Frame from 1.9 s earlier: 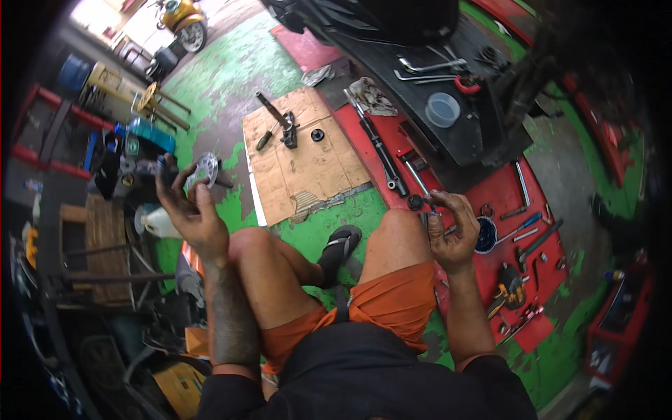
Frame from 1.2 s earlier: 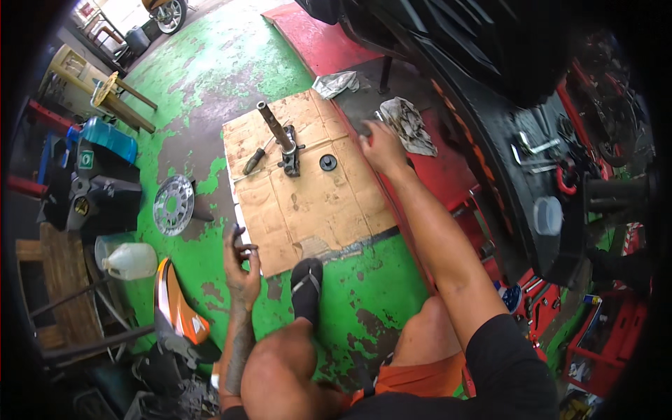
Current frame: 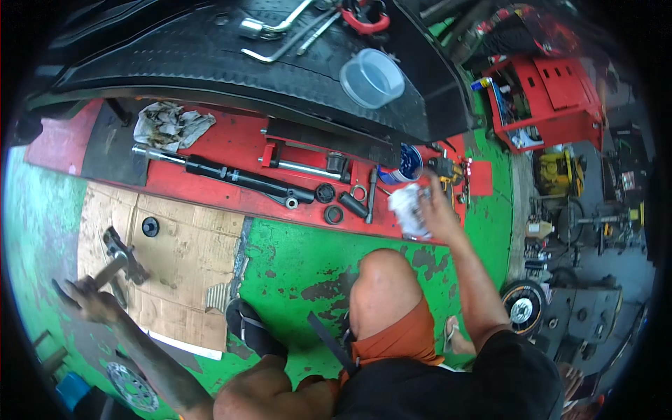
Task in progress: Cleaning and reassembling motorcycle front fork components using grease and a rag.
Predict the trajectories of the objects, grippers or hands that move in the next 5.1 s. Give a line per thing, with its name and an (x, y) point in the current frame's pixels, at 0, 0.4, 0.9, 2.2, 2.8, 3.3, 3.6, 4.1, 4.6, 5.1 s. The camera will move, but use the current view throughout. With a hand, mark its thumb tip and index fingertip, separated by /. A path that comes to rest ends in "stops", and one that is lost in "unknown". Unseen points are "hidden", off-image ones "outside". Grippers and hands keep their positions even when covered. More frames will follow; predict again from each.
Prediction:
metal steering stem with black fork clamp: (116, 265) (156, 274) (176, 279) (174, 295) (174, 295) (175, 300) (176, 301) (174, 299) (173, 290) (171, 291)
small white rag: (410, 210) hidden hidden (245, 296) (163, 271) (159, 275) (160, 276) (156, 272) (145, 255) (145, 260)
tub of blue grease: (403, 165) (393, 167) (270, 296) (148, 334) stops
left hand: (77, 280)/(64, 274) (110, 279)/(88, 265) (172, 275)/(134, 243) (199, 332)/(173, 326) (228, 334)/(205, 321) (196, 301)/(177, 289) (192, 280)/(183, 265) (207, 288)/(185, 265) (222, 293)/(197, 275) (202, 285)/(183, 263)
right hand: (418, 193)/(423, 172) (391, 176)/(407, 143) (302, 308)/(273, 251) (234, 283)/(229, 279) (148, 285)/(145, 267) (152, 274)/(138, 272) (154, 272)/(139, 274) (147, 267)/(135, 269) (133, 253)/(124, 254) (131, 256)/(123, 257)

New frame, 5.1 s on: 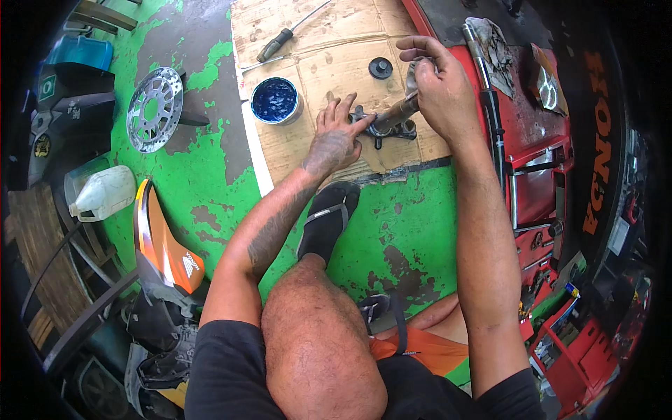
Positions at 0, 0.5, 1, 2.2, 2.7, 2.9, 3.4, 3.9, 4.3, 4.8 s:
metal steering stem with black fork clamp: (390, 120) (386, 119) (384, 121) (385, 123) (384, 122) (385, 122) (376, 119) (373, 120) (373, 114) (376, 113)
small white rag: (415, 77) (405, 92) (433, 104) (430, 130) (420, 128) (419, 127) (396, 128) (408, 108) (384, 95) (390, 88)
left hand: (356, 144)/(374, 115) (343, 167)/(359, 136) (279, 141)/(270, 115) (346, 152)/(361, 124) (346, 129)/(370, 106) (341, 147)/(364, 117) (337, 165)/(350, 134) (264, 136)/(269, 114) (264, 134)/(266, 114) (347, 124)/(354, 102)
right hand: (423, 60)/(404, 47) (411, 56)/(393, 81) (509, 85)/(480, 88) (475, 94)/(446, 107) (463, 88)/(436, 105) (460, 87)/(433, 106) (431, 82)/(411, 120) (467, 68)/(432, 84) (395, 45)/(376, 53) (401, 45)/(377, 45)

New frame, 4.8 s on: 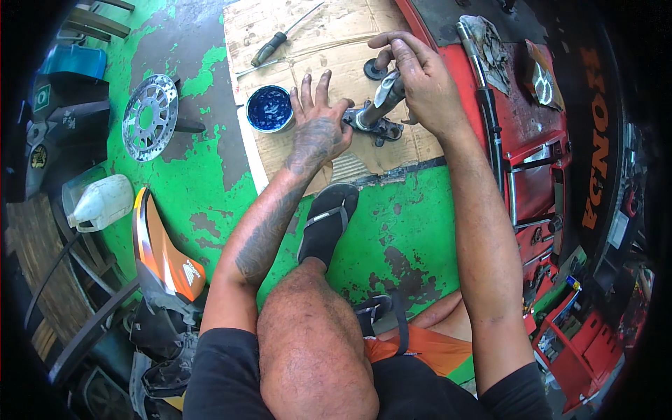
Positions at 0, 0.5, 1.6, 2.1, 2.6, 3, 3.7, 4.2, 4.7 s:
small white rag: (386, 89) (387, 83) (387, 74) (389, 75) (387, 94) (407, 106) (421, 135) (417, 135) (409, 132)
left hand: (343, 126)/(350, 104) (348, 140)/(358, 110) (346, 136)/(358, 102) (343, 141)/(357, 107) (348, 165)/(360, 132) (264, 143)/(264, 116) (321, 135)/(324, 111) (334, 147)/(346, 117) (330, 142)/(348, 113)
right hand: (396, 45)/(372, 46) (395, 39)/(372, 41) (396, 28)/(374, 29) (394, 29)/(370, 26) (382, 49)/(360, 53) (452, 61)/(432, 56) (446, 100)/(427, 92) (441, 99)/(421, 92) (432, 92)/(413, 87)

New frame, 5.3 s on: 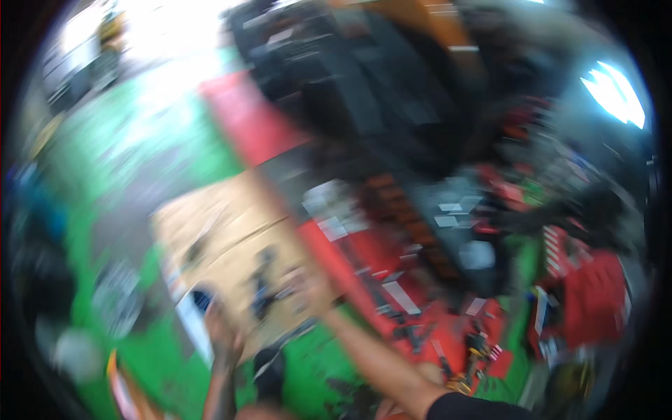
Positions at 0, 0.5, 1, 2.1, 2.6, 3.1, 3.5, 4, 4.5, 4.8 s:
metal steering stem with black fork clamp: (270, 290) (263, 299) (280, 293) (285, 291) (275, 296) (274, 291) (274, 292) (274, 292) (270, 292) (275, 293)
small white rag: (304, 293) (312, 292) (311, 297) hidden (300, 296) (301, 293) (301, 294) (300, 294) (293, 291) (301, 307)
silver brake disc stand: (118, 298) (118, 298) (88, 234) hidden hidden hidden hidden hidden hidden hidden
left hand: (234, 328)/(213, 303) (149, 299)/(119, 268) (108, 249)/(59, 234) unknown
right hand: (291, 271)/(279, 271) (319, 267)/(308, 268) (310, 272)/(300, 275) (273, 263)/(265, 267) (308, 269)/(301, 252) (309, 266)/(300, 253) (311, 266)/(301, 253) (308, 267)/(297, 256) (292, 270)/(288, 261) (303, 285)/(308, 272)

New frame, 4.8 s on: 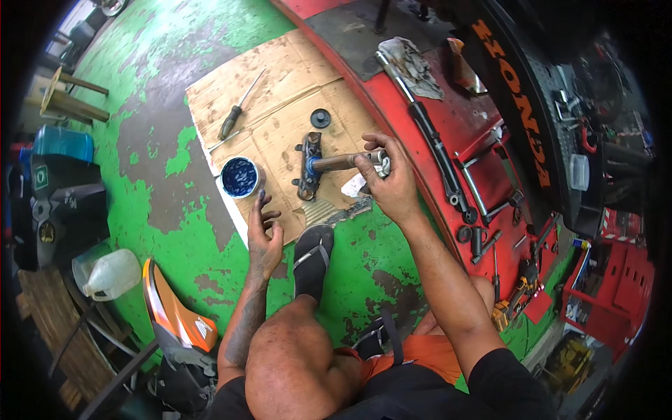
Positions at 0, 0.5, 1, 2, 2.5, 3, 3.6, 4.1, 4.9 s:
metal steering stem with black fork clamp: (323, 165) (381, 149) (395, 156) (423, 170) stops
small white rag: (357, 185) (422, 144) (449, 226) (544, 234) (536, 238) (553, 240) (554, 235) (547, 252) (552, 271)
left hand: (277, 225)/(263, 192) (278, 228)/(263, 193) (282, 324)/(295, 292) (502, 276)/(530, 258) (495, 278)/(542, 247) (530, 348)/(576, 263) (551, 331)/(592, 255) (532, 264)/(549, 253) (537, 291)/(545, 285)
right hand: (362, 156)/(370, 140) (416, 115)/(411, 99) (448, 175)/(438, 168) (561, 221)/(548, 220) (551, 232)/(541, 212) (565, 232)/(561, 217) (566, 229)/(560, 209) (555, 263)/(544, 242) (573, 254)/(555, 250)

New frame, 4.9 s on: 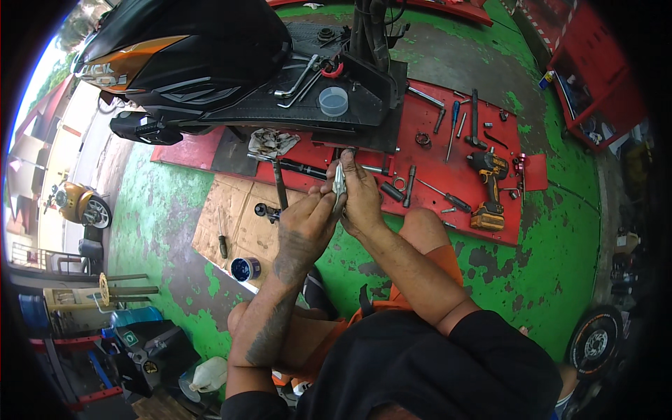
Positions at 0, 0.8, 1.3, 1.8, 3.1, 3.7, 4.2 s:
small white rag: (339, 183) (345, 166) (332, 170) (297, 178) hidden (288, 182) (353, 194)
left hand: (342, 203)/(335, 197) (341, 221)/(352, 193) (341, 225)/(347, 198) (295, 170)/(291, 167) (377, 233)/(378, 222) (299, 169)/(303, 170) (345, 225)/(347, 190)
right hand: (354, 153)/(331, 172) (346, 160)/(336, 169) (336, 159)/(323, 161) (380, 152)/(314, 159) (333, 200)/(313, 203) (334, 205)/(307, 209) (351, 190)/(336, 192)

